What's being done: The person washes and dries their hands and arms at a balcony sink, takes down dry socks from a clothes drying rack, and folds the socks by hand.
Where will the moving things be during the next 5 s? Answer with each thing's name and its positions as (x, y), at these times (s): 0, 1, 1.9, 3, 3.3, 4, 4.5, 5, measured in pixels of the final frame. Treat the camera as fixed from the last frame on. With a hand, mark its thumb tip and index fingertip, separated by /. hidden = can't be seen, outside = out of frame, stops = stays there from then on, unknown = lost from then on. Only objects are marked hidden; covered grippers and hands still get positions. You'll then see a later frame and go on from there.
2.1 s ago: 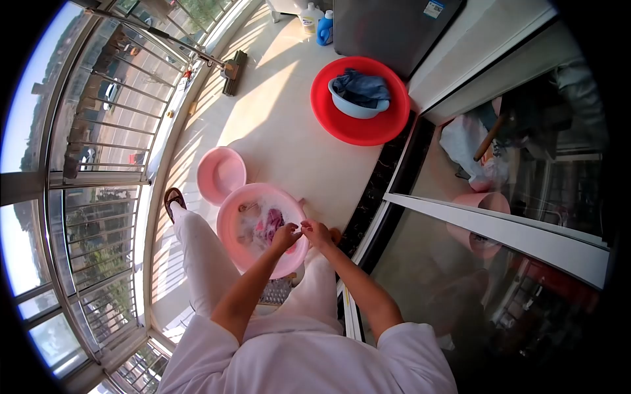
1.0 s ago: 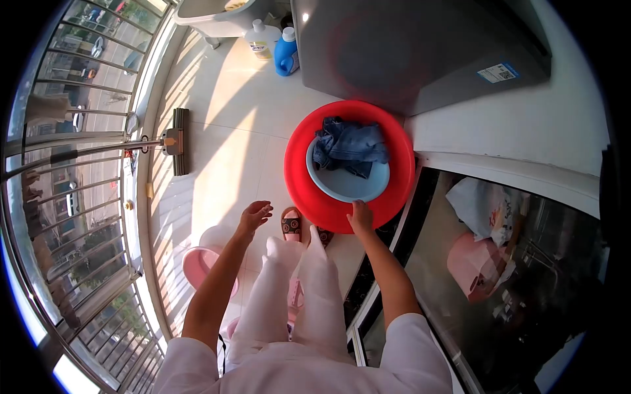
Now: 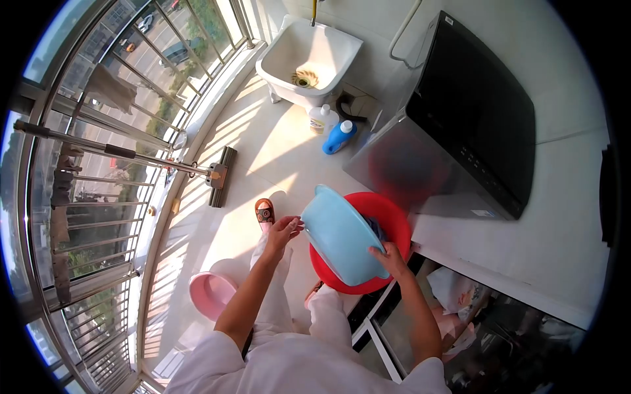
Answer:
light blue plastic basin: (341, 236) (292, 65) (302, 53) stops
left hand: (295, 220)/(300, 219) (256, 62)/(254, 63) (292, 39)/(289, 39) (304, 27)/(318, 31) (315, 31)/(317, 37) (322, 33)/(323, 35) (314, 33)/(316, 37) (315, 32)/(315, 38)
right hand: (370, 248)/(367, 249) (311, 0)/outside outside (313, 26)/(306, 28) (301, 39)/(303, 42) (317, 29)/(309, 33) (318, 32)/(313, 35) (319, 33)/(313, 41)

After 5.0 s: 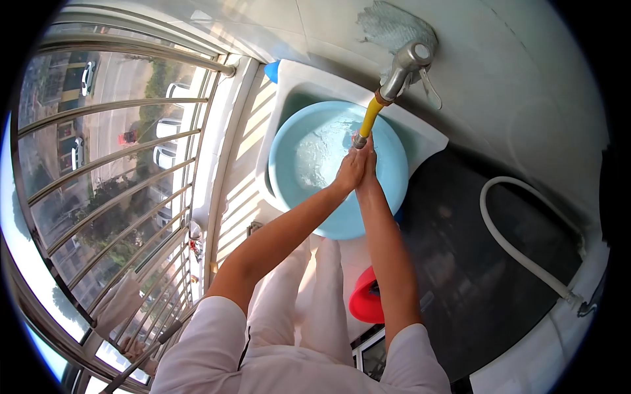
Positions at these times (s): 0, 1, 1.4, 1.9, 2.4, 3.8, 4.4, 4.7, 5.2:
left hand: (366, 148)/(361, 141) (349, 129)/(347, 124) (342, 126)/(351, 125) (368, 171)/(377, 176) (354, 143)/(367, 150) (367, 148)/(366, 148) (337, 124)/(364, 126) (336, 146)/(361, 153) (341, 136)/(365, 141)
right hand: (371, 133)/(354, 133) (363, 141)/(344, 134) (362, 132)/(343, 120) (328, 138)/(337, 136) (359, 113)/(337, 112) (341, 149)/(335, 149) (362, 121)/(345, 110) (326, 113)/(324, 119) (355, 110)/(338, 106)

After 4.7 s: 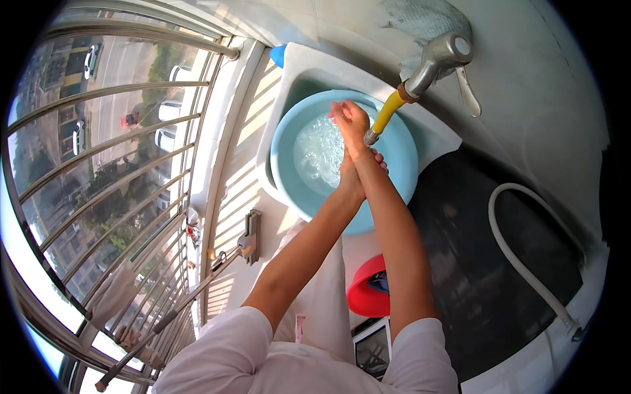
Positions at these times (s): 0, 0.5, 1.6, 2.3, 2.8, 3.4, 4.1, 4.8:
left hand: (345, 139)/(372, 148) (352, 130)/(377, 136) (370, 115)/(381, 116) (337, 110)/(337, 104) (344, 121)/(371, 132) (352, 121)/(367, 123) (374, 117)/(369, 126) (399, 127)/(393, 143)
right hand: (336, 102)/(333, 109) (367, 101)/(349, 96) (373, 129)/(363, 131) (368, 120)/(351, 114) (349, 86)/(326, 87) (354, 95)/(341, 96) (340, 164)/(333, 156) (377, 137)/(361, 133)

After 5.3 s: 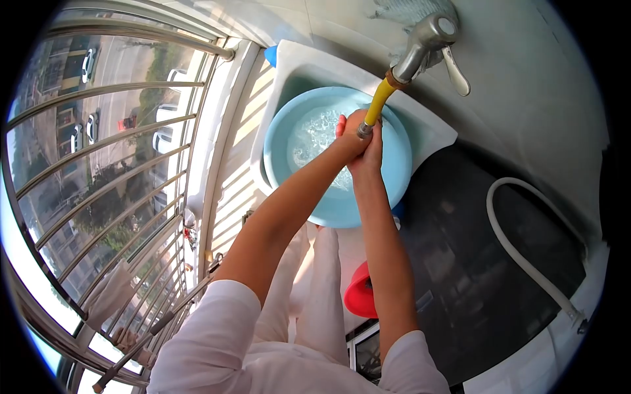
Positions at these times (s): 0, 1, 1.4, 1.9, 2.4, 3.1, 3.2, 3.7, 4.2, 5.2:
left hand: (385, 131)/(384, 130) (365, 144)/(365, 133) (381, 141)/(383, 138) (370, 138)/(368, 140) (369, 142)/(367, 141) (350, 142)/(369, 142) (370, 154)/(373, 154) (358, 113)/(372, 120) (407, 140)/(410, 141) (369, 138)/(372, 129)
right hand: (379, 117)/(362, 111) (364, 114)/(359, 127) (381, 146)/(374, 141) (359, 143)/(358, 135) (331, 151)/(326, 149) (324, 97)/(314, 100) (316, 111)/(319, 113) (356, 113)/(350, 108) (347, 159)/(337, 153) (377, 120)/(355, 122)

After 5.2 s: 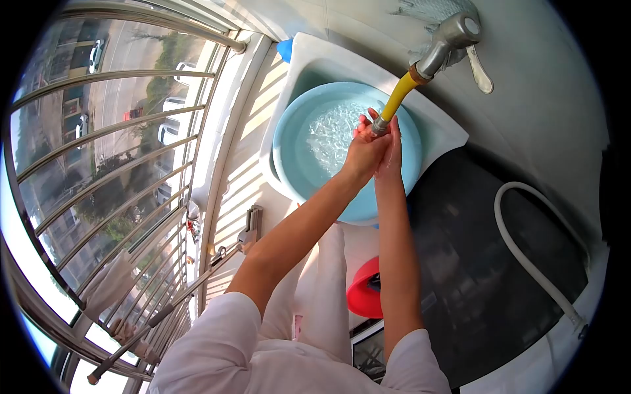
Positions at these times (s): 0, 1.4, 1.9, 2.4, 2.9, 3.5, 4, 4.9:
left hand: (383, 134)/(385, 126) (365, 124)/(385, 123) (364, 126)/(382, 127) (393, 124)/(397, 135) (394, 125)/(391, 123) (351, 119)/(369, 116) (360, 121)/(358, 134) (178, 291)/(160, 268)
right hand: (392, 117)/(370, 118) (374, 85)/(352, 85) (345, 96)/(350, 99) (360, 132)/(354, 134) (400, 126)/(391, 118) (357, 122)/(354, 123) (469, 158)/(495, 116) (362, 288)/(377, 243)

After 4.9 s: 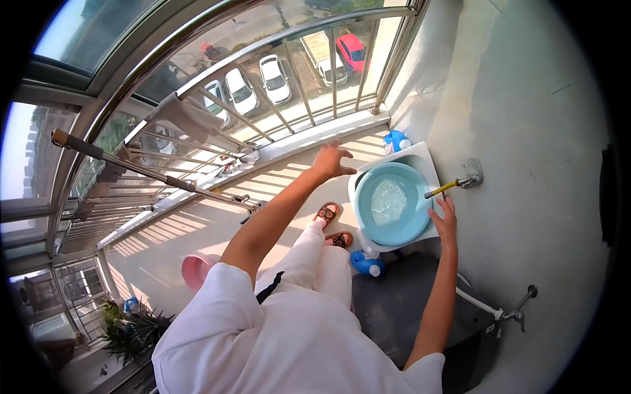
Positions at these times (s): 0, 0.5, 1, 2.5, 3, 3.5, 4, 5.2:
light grey towel: (185, 115) (188, 112) (213, 154) (335, 293) (345, 281) (379, 310) (352, 326) (357, 333)
left hand: (353, 171)/(348, 156) (189, 117)/(177, 122) (233, 227)/(234, 222) (267, 338)/(286, 324) (366, 276)/(388, 268) (363, 276)/(375, 254) (359, 306)/(392, 316) (355, 339)/(367, 328)
right hand: (433, 210)/(441, 200) (417, 230)/(422, 222) (224, 188)/(230, 183) (381, 316)/(370, 277) (294, 310)/(312, 292) (405, 326)/(405, 306) (421, 323)/(414, 291) (410, 330)/(408, 311)

